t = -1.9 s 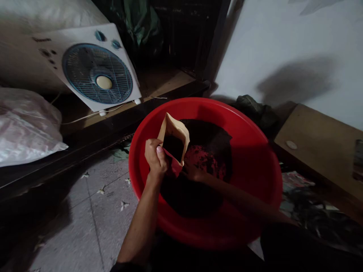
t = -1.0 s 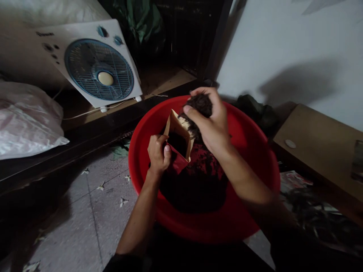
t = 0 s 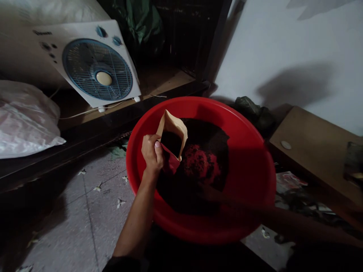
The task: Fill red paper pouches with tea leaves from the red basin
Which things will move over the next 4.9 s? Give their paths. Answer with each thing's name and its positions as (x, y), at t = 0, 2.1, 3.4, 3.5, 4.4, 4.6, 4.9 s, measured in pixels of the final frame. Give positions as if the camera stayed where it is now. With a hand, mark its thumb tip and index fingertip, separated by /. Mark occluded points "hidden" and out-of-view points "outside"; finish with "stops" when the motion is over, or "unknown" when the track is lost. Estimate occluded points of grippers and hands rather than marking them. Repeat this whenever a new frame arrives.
red paper pouch: (172, 141) (174, 141) (178, 155) (178, 155) (197, 149) (199, 150) (194, 147)
left hand: (157, 143)/(162, 138) (159, 144)/(164, 139) (148, 156)/(153, 154) (151, 158)/(157, 156) (178, 146)/(177, 148) (199, 172)/(189, 162) (178, 148)/(178, 154)

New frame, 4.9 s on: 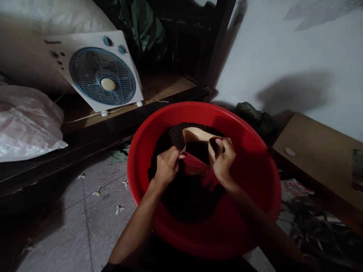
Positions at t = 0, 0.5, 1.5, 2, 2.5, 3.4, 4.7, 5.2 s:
red paper pouch: (197, 153) (176, 150) (183, 149) (185, 147) (177, 146) (185, 148) stops
left hand: (181, 153)/(180, 159) (150, 142)/(154, 145) (157, 141)/(160, 139) (164, 140)/(166, 140) (152, 141)/(154, 141) (163, 139)/(163, 141) stops
right hand: (222, 138)/(217, 145) (213, 145)/(212, 141) (206, 134)/(206, 136) (191, 112)/(189, 111) (196, 136)/(203, 128) (213, 112)/(215, 111) (201, 192)/(202, 174) (196, 215)/(189, 200)

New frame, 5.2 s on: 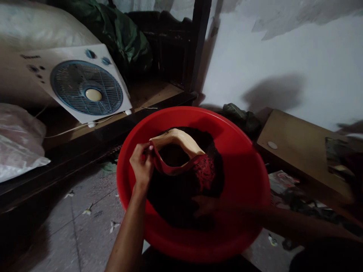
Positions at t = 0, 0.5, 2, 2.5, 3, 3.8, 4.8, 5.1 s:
left hand: (150, 147)/(152, 147) (155, 148)/(157, 148) (150, 149)/(152, 148) (150, 148)/(153, 148) (152, 148)/(154, 148) (150, 149)/(152, 149) (160, 149)/(157, 147) (155, 147)/(155, 151)
right hand: (192, 221)/(185, 206) (211, 124)/(213, 119) (184, 179)/(185, 169) (190, 219)/(185, 208) (211, 116)/(211, 123) (170, 142)/(167, 139) (202, 147)/(194, 146) (206, 153)/(206, 160)

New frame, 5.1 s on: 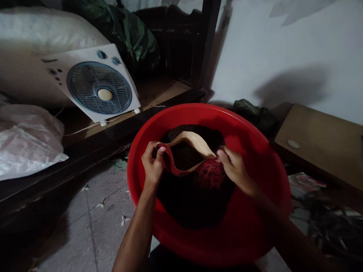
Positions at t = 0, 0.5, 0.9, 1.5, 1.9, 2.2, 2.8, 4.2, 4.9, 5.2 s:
red paper pouch: (187, 154) (188, 155) (193, 160) (197, 165) (197, 169) (195, 169) (195, 171) (201, 169) (204, 170) (206, 171)
left hand: (165, 144)/(165, 148) (174, 151)/(170, 149) (179, 153)/(175, 151) (185, 154)/(182, 158) (190, 159)/(189, 161) (185, 155)/(184, 159) (189, 159)/(190, 162) (190, 160)/(196, 159) (189, 163)/(198, 160) (192, 164)/(200, 165)
right hand: (218, 152)/(218, 159) (205, 161)/(205, 159) (215, 152)/(216, 153) (219, 158)/(219, 162) (204, 163)/(202, 159) (207, 159)/(207, 162) (201, 161)/(203, 169) (208, 159)/(207, 166) (213, 161)/(208, 162) (210, 165)/(206, 166)

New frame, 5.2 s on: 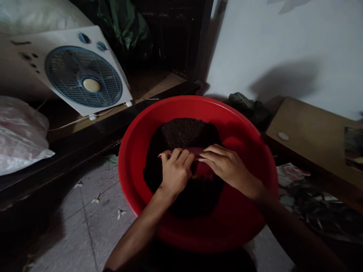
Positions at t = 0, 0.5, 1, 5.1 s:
left hand: (184, 157)/(191, 158) (191, 157)/(196, 156) (172, 152)/(180, 149) (179, 162)/(186, 164)
right hand: (201, 158)/(197, 159) (202, 156)/(198, 160) (208, 152)/(205, 155) unknown

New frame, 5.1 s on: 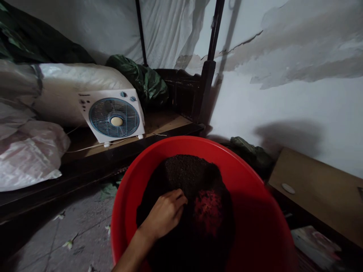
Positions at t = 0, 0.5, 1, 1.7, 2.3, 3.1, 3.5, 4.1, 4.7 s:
red paper pouch: hidden hidden (250, 188) (190, 198) (189, 189) (178, 187) (178, 191) (164, 174) (163, 179)
left hand: (179, 202)/(186, 206) (178, 201)/(185, 204) (181, 191)/(183, 182) (201, 218)/(207, 196) (177, 179)/(176, 180) (156, 181)/(159, 173) (158, 186)/(163, 178) (147, 170)/(153, 163) (145, 183)/(148, 171)

